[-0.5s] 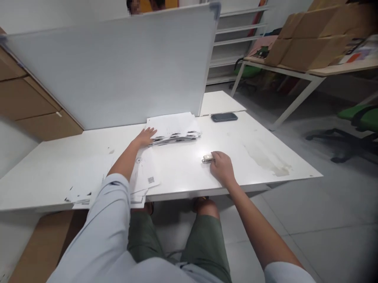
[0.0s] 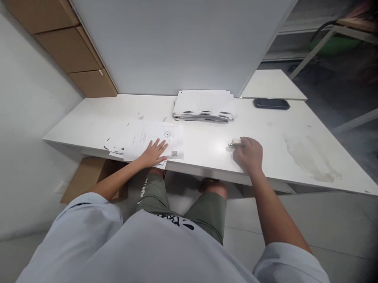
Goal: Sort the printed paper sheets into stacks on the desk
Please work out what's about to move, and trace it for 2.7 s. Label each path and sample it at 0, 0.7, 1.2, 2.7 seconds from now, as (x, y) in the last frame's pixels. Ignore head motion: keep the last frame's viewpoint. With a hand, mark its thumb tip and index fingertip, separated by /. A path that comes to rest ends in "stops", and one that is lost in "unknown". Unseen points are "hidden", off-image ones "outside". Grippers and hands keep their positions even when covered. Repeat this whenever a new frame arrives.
printed sheets with one round seal: (157, 141) (177, 163) (199, 169) (183, 153)
left hand: (165, 158)/(167, 145) (183, 185)/(193, 185) (168, 176)/(170, 157) (171, 170)/(185, 164)
right hand: (238, 148)/(238, 139) (201, 174)/(208, 170) (222, 180)/(223, 176) (207, 165)/(213, 158)

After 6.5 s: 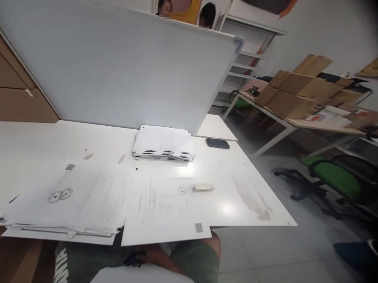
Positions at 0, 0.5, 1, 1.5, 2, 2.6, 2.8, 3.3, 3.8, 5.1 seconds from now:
printed sheets with one round seal: (166, 211) (166, 211) (172, 203) (171, 201) (74, 99) (169, 138) (172, 141) stops
printed sheets with two round seals: (74, 198) (74, 198) (74, 198) (74, 198) (74, 198) (74, 198) (74, 198) (91, 203) (131, 206) (160, 215)

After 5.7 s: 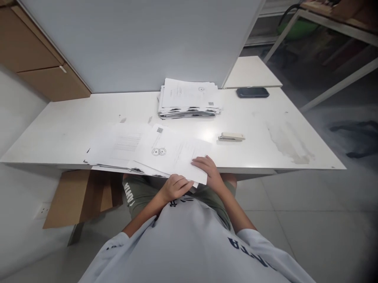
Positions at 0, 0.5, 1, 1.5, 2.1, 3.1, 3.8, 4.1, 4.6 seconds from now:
printed sheets with two round seals: (173, 155) (176, 155) (173, 149) (176, 148) (190, 145) (190, 147) stops
left hand: (186, 186)/(194, 184) (187, 177)/(198, 170) (184, 173)/(193, 163) (190, 170)/(204, 163) (209, 165)/(219, 157) (212, 168)/(219, 159) (182, 167)/(189, 158) stops
right hand: (197, 170)/(190, 164) (198, 170)/(191, 166) (206, 164)/(194, 156) (213, 162)/(203, 152) (231, 142)/(222, 133) (229, 141)/(220, 136) (227, 142)/(219, 138) stops

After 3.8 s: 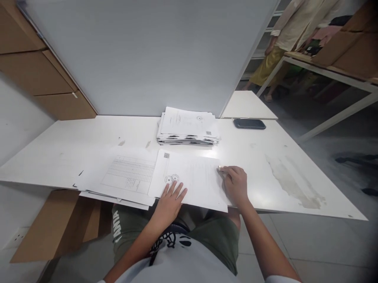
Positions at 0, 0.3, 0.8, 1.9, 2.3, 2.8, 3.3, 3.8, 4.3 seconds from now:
printed sheets with two round seals: (189, 178) (190, 179) (190, 180) (188, 178) (189, 176) (137, 130) (187, 119) (190, 122) (191, 126)
printed sheets with a table: (121, 174) (121, 174) (121, 174) (121, 174) (121, 174) (121, 174) (121, 174) (121, 174) (132, 179)
left hand: (179, 201)/(187, 190) (179, 201)/(187, 190) (179, 201)/(187, 190) (178, 200)/(187, 189) (177, 197)/(185, 188) (125, 146)/(128, 145) (184, 132)/(190, 127) (176, 135)/(175, 126) (142, 201)/(144, 187)

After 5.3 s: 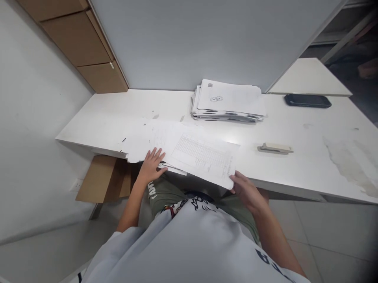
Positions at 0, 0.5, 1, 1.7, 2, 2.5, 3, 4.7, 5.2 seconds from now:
printed sheets with a table: (201, 156) (217, 163) (209, 168) (218, 167) (207, 159) (209, 157) (213, 154) (228, 153) (230, 155)
mostly blank white sheet: (151, 140) (153, 145) (150, 139) (150, 139) (150, 139) (150, 139) (150, 139) hidden (158, 132)
left hand: (167, 166)/(166, 153) (158, 167)/(162, 165) (194, 189)/(198, 189) (200, 184)/(204, 182) (191, 174)/(197, 172) (194, 175)/(206, 164) (203, 179)/(217, 168) unknown
right hand: (230, 176)/(226, 173) (249, 181)/(248, 176) (243, 183)/(239, 178) (250, 186)/(245, 178) (234, 179)/(229, 169) (235, 186)/(236, 175) (237, 181)/(239, 189) (263, 173)/(262, 181) (274, 170)/(271, 177)

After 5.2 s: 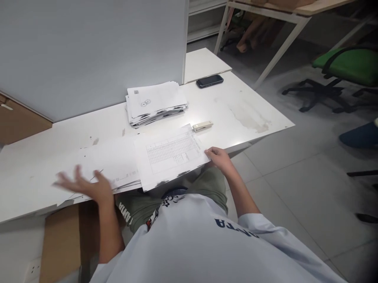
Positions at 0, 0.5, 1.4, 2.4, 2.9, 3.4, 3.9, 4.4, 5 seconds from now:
printed sheets with a table: (170, 156) (179, 150) (177, 152) (177, 150) (146, 121) (153, 99) (157, 107) stops
mostly blank white sheet: (86, 169) (86, 169) (86, 169) (86, 169) (86, 169) (86, 169) (86, 169) (106, 177) (122, 187)
right hand: (206, 151)/(208, 156) (216, 149)/(217, 155) (197, 136)/(193, 128) (200, 137)/(192, 133) (208, 135)/(198, 125) (205, 131)/(201, 120) (207, 134)/(205, 121) (164, 172)/(154, 160) (171, 179)/(163, 180)

